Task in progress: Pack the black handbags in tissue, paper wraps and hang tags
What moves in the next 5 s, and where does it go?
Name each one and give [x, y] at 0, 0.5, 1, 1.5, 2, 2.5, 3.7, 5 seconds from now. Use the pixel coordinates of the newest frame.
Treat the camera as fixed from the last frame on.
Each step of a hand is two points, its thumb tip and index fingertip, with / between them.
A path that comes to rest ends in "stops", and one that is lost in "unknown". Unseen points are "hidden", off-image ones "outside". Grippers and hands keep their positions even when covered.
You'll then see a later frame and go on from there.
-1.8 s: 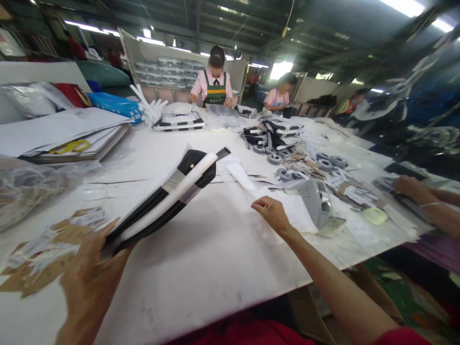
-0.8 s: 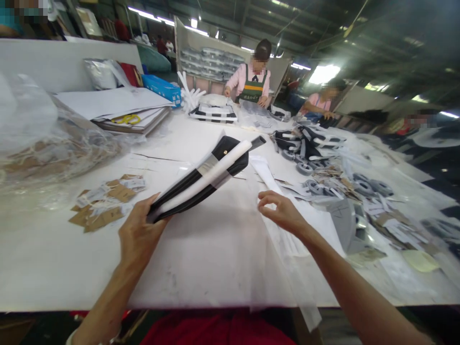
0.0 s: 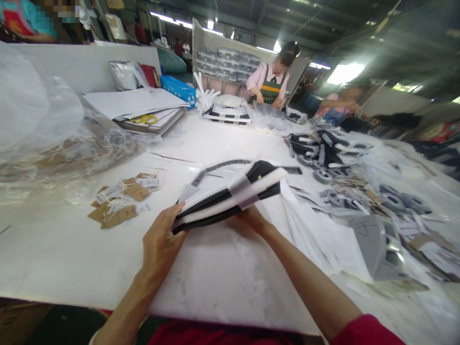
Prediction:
black handbag wrapped in tissue: [230, 196] [237, 201] [240, 224] [241, 224] [243, 225] [255, 223] [254, 224] [263, 222]
translucent wrapping strip: [252, 270] [246, 268] [237, 195] [230, 196] [230, 193] [238, 231] [250, 180] [237, 247]
left hand: [182, 221]/[183, 204] [201, 223]/[215, 204] [216, 247]/[228, 233] [231, 247]/[239, 233] [228, 247]/[238, 234] [224, 245]/[232, 230] [219, 246]/[235, 234] [223, 234]/[239, 219]
right hand: [229, 209]/[230, 197] [230, 273]/[226, 241] [238, 194]/[240, 200] [221, 195]/[225, 191] [226, 189]/[224, 188] [243, 236]/[232, 235] [248, 157]/[249, 159] [236, 330]/[224, 294]

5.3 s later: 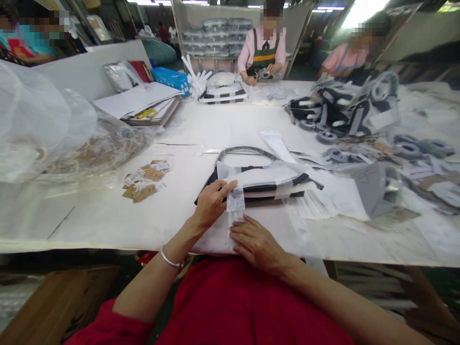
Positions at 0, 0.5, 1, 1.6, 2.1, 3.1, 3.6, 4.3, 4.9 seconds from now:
translucent wrapping strip: [236, 203] [237, 203] [236, 204] [238, 208] [239, 229] [239, 227] [235, 209] [232, 188] [235, 184]
left hand: [227, 196]/[235, 183] [226, 195]/[235, 183] [225, 196]/[235, 184] [222, 202]/[235, 188] [228, 208]/[236, 191] [232, 205]/[239, 199] [230, 211]/[238, 202] [228, 193]/[229, 199] [239, 208]/[244, 195]
right hand: [236, 248]/[230, 238] [246, 240]/[238, 241] [235, 233]/[235, 235] [241, 244]/[235, 245] [238, 199]/[239, 200] [249, 249]/[236, 242] [241, 213]/[237, 215] [236, 183]/[240, 186] [237, 185]/[240, 185]

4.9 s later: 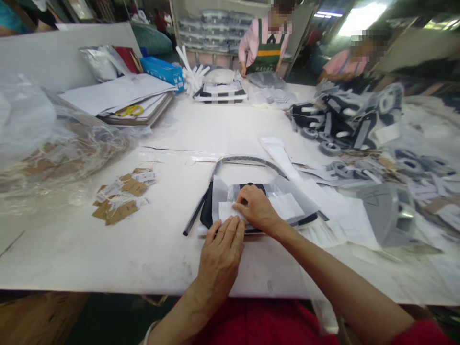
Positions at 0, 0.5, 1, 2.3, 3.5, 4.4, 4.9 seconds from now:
black handbag wrapped in tissue: [257, 206] [269, 215] hidden [256, 219] [232, 210] [261, 215] [264, 218]
right hand: [236, 204]/[240, 207] [343, 187]/[341, 186] [440, 228]/[433, 237] [343, 246]/[352, 257] [234, 196]/[231, 181] [252, 230]/[250, 201] [254, 235]/[255, 204]

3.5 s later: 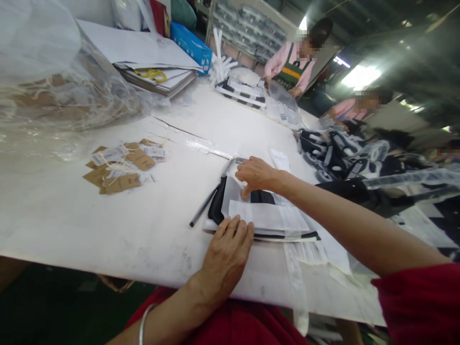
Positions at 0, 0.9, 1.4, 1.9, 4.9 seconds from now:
black handbag wrapped in tissue: [259, 213] [296, 227] [295, 232] [284, 226] [274, 263]
translucent wrapping strip: [243, 206] [255, 210] [235, 246] stops
left hand: [243, 240]/[253, 226] [246, 239]/[258, 226] [225, 206]/[224, 191] [237, 191]/[225, 184] [79, 143]/[79, 162]
right hand: [244, 197]/[244, 182] [260, 235]/[263, 207] [255, 240]/[266, 211] [259, 238]/[265, 210] [318, 208]/[306, 198]

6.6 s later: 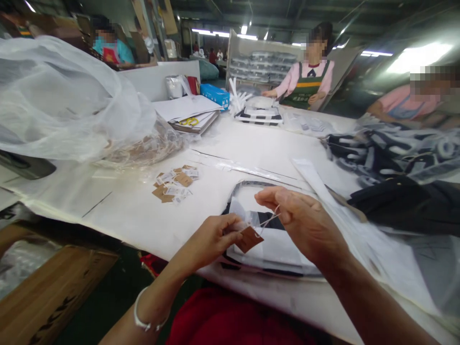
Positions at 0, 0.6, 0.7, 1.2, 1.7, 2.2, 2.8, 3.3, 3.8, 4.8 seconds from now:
black handbag wrapped in tissue: [277, 244] [264, 240] [263, 238] [263, 240] [261, 241] [262, 244] [260, 243] [261, 245] [261, 245] [262, 233]
brown and white hang tag: [248, 238] [268, 218] [266, 210] [254, 208] [243, 204] [234, 197] [228, 196] [224, 199] [219, 202] hidden
left hand: [245, 237]/[246, 238] [224, 202]/[228, 203] [227, 201]/[232, 202] [229, 198]/[231, 200] [225, 197]/[225, 202] [227, 194]/[228, 196] [224, 195]/[224, 191] [222, 204]/[231, 196] [218, 198]/[214, 205] unknown
right hand: [277, 194]/[277, 216] [244, 197]/[247, 202] [242, 201]/[244, 202] [234, 203]/[240, 204] [244, 208]/[233, 198] [233, 199]/[230, 200] [231, 191]/[231, 197] [226, 200]/[230, 202] [227, 197]/[226, 200] [232, 193]/[235, 196]

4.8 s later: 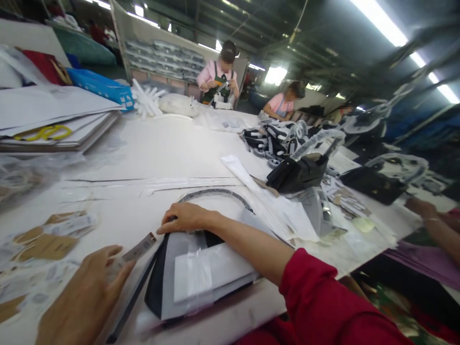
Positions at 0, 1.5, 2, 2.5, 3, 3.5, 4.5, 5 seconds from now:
black handbag wrapped in tissue: [205, 268] [231, 246] [225, 246] [220, 247] [220, 263] stops
coiled wrapped shoulder strap: hidden hidden hidden [255, 152] [200, 208] [195, 211] stops
narrow beige paper strip: [264, 186] [264, 186] [264, 186] [264, 186] [264, 186] [263, 185] [261, 183] [215, 192]
right hand: [157, 232]/[165, 230] [252, 209]/[247, 193] [259, 162]/[262, 160] [253, 160]/[256, 150] [209, 216]/[202, 213] [197, 221]/[191, 216] [265, 185]/[264, 184] [215, 198]/[212, 191]

